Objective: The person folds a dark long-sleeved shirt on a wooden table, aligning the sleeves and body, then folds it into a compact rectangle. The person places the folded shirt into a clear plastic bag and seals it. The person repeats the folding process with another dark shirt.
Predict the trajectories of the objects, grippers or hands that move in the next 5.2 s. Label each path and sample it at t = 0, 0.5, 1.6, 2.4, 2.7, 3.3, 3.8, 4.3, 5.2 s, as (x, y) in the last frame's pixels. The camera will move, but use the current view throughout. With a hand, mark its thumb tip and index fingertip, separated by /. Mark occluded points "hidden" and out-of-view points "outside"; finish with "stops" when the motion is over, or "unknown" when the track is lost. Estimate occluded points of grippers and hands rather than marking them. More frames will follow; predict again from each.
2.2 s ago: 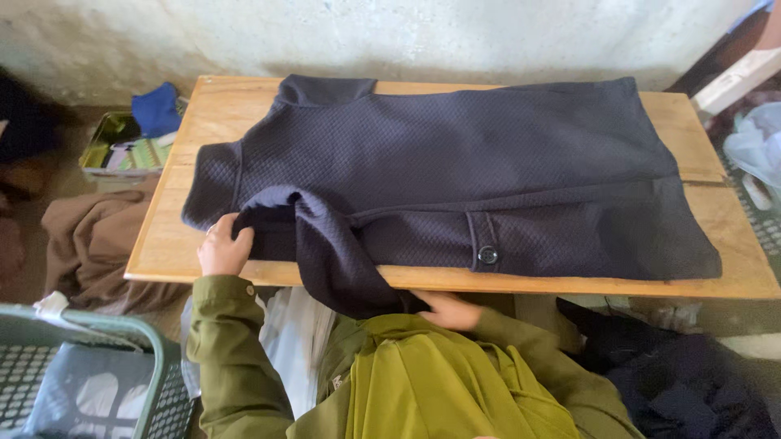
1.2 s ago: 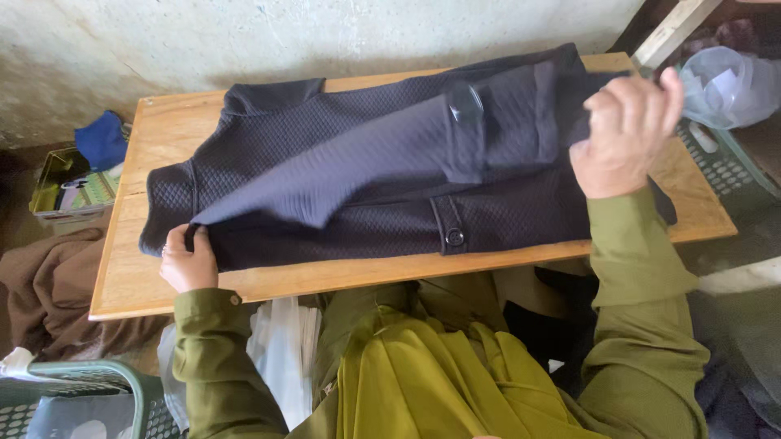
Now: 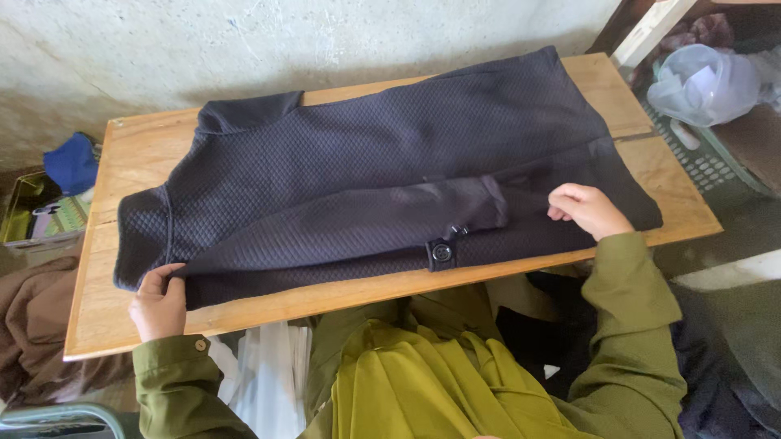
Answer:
dark navy quilted long-sleeved shirt: (390, 183) (392, 182) (388, 184) (365, 180) (368, 178) (382, 196) (383, 210) (386, 211) (358, 211)
left hand: (177, 280)/(180, 268) (178, 278)/(179, 268) (171, 279)/(172, 272) (174, 168)/(155, 171) (198, 126)/(194, 138) (167, 205)/(167, 183) (314, 258)/(317, 219) (383, 182)/(394, 170) (169, 173)/(165, 190)
right hand: (555, 190)/(551, 198) (558, 150)/(555, 151) (554, 152)/(554, 150) (455, 80)/(452, 58) (458, 72)/(448, 61) (563, 182)/(560, 178) (503, 209)/(502, 207) (611, 171)/(608, 158) (297, 128)/(302, 135)

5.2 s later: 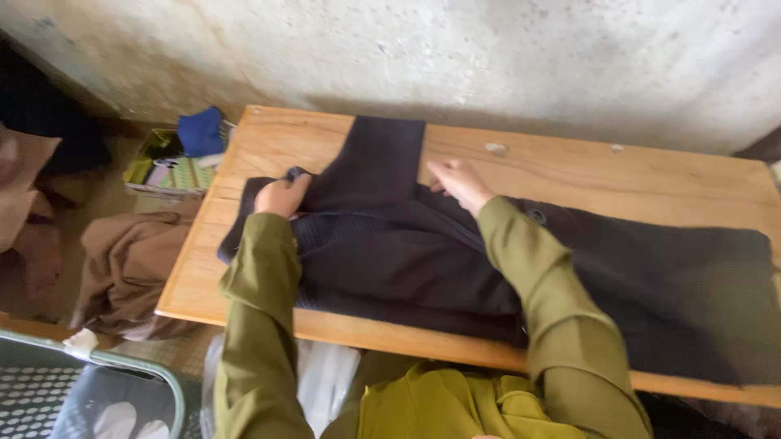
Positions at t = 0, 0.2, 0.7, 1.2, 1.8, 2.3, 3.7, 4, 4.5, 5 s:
dark navy quilted long-sleeved shirt: (458, 262) (452, 257) (466, 253) (480, 260) (478, 267) (482, 267) (465, 261) (421, 250) (403, 251) (406, 250)
left hand: (304, 177)/(292, 189) (305, 166)/(306, 167) (300, 178)/(299, 172) (309, 205)/(311, 201) (318, 192)/(318, 187) (326, 204)/(315, 191) (569, 330)/(570, 292) (478, 244)/(488, 247) (456, 254)/(448, 235) (476, 287)/(472, 251)
right hand: (430, 169)/(431, 176) (401, 164)/(402, 165) (401, 305)/(391, 288) (451, 297)/(449, 272) (660, 258)/(647, 262) (675, 268)/(685, 246) (731, 277)/(750, 249) (468, 284)/(479, 265) (531, 258)/(539, 227) (502, 299)/(501, 277)

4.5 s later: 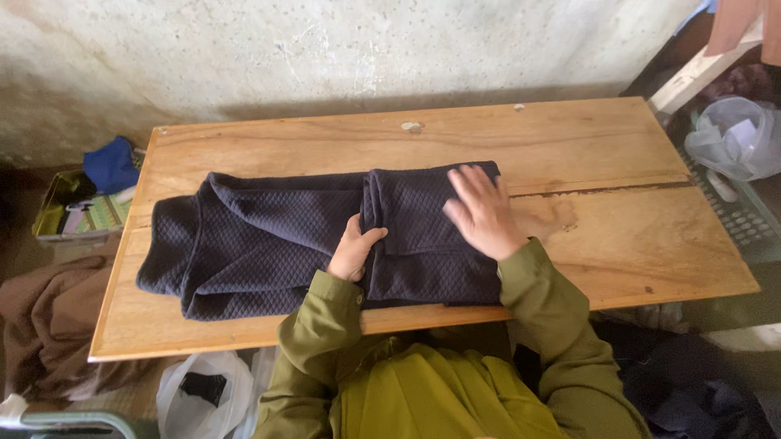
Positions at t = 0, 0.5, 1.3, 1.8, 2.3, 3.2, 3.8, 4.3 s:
dark navy quilted long-sleeved shirt: (336, 238) (334, 236) (200, 235) (359, 204) (465, 200) (474, 220) (457, 210) (466, 220)
left hand: (383, 228)/(374, 212) (403, 253)/(391, 221) (244, 250)/(256, 224) (334, 280)/(340, 264) (362, 178)/(392, 179) (411, 158)/(394, 138) (533, 287)/(556, 264) (501, 356)/(550, 338)
right hand: (444, 215)/(445, 184) (428, 258)/(422, 239) (272, 201)/(274, 174) (405, 170)/(397, 163) (461, 290)/(437, 267) (538, 157)/(553, 142) (479, 164)/(494, 142) (489, 150)/(498, 142)

